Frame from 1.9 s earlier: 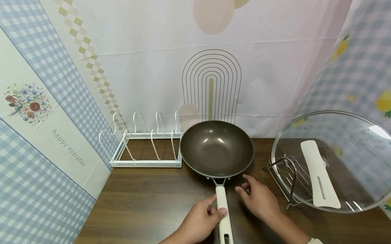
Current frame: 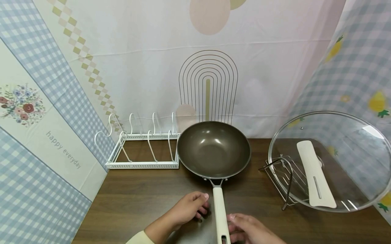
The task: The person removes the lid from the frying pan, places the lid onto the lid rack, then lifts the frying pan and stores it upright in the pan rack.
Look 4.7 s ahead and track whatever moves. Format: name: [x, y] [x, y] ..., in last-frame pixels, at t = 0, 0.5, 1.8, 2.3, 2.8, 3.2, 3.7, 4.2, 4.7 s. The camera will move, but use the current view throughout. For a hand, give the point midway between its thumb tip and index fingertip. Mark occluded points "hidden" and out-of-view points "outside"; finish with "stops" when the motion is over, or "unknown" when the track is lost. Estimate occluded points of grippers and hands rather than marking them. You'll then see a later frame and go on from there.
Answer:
left hand: [209, 198] [211, 196] [218, 194] [220, 195] stops
right hand: [228, 220] [224, 225] [216, 227] [214, 226] [212, 224] [211, 224] [210, 224] [213, 225] [213, 221]

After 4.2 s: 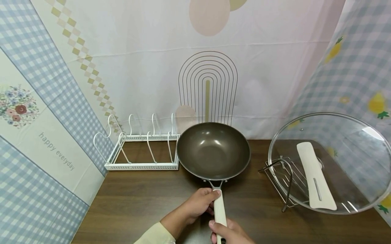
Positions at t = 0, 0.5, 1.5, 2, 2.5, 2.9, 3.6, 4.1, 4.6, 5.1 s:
white frying pan with dark interior and cream handle: [214, 154] [214, 154] [213, 154] [213, 153] [213, 151] [214, 149] [214, 148] [214, 145] stops
left hand: [222, 197] [222, 197] [222, 197] [222, 197] [223, 195] [222, 192] [222, 191] stops

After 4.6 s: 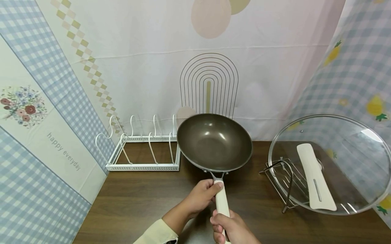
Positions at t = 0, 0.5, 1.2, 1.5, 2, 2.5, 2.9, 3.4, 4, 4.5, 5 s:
white frying pan with dark interior and cream handle: [214, 146] [215, 145] [215, 143] [214, 143] [214, 142] [213, 141] [212, 139] [211, 138] stops
right hand: [213, 220] [214, 219] [215, 218] [216, 217] [217, 218] [218, 218] [218, 217] [221, 216] [222, 217] [225, 218] [230, 221]

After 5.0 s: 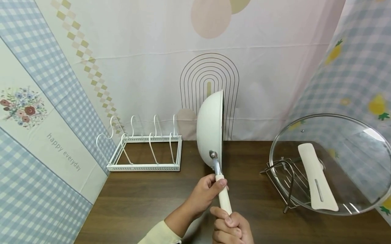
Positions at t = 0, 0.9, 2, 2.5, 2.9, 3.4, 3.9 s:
right hand: [231, 221] [225, 220] [213, 221] stops

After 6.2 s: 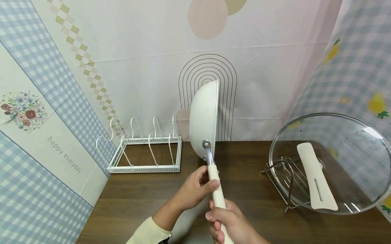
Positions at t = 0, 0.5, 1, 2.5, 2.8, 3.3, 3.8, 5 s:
white frying pan with dark interior and cream handle: [204, 125] [203, 123] [201, 122] [195, 119] [194, 118] [192, 117] [190, 116] [186, 112]
left hand: [219, 179] [218, 178] [217, 177] [212, 175] [211, 175] [209, 174] [208, 172] [205, 169]
right hand: [211, 215] [210, 214] [210, 213] [205, 210] [204, 209] [203, 207] [201, 206] [197, 203]

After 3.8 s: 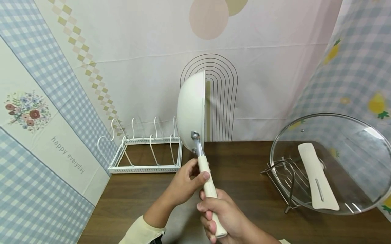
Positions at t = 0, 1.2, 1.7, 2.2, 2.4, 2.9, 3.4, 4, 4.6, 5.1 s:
white frying pan with dark interior and cream handle: [192, 116] [188, 112] [187, 111] [186, 110] [185, 110] [184, 108] [182, 106] [180, 105] [178, 103] [176, 101]
left hand: [209, 172] [206, 169] [205, 168] [203, 166] [204, 166] [202, 165] [201, 163] [199, 160] [197, 159] [195, 158]
right hand: [203, 205] [199, 202] [198, 201] [196, 200] [196, 200] [195, 199] [193, 198] [190, 197] [188, 196] [185, 195]

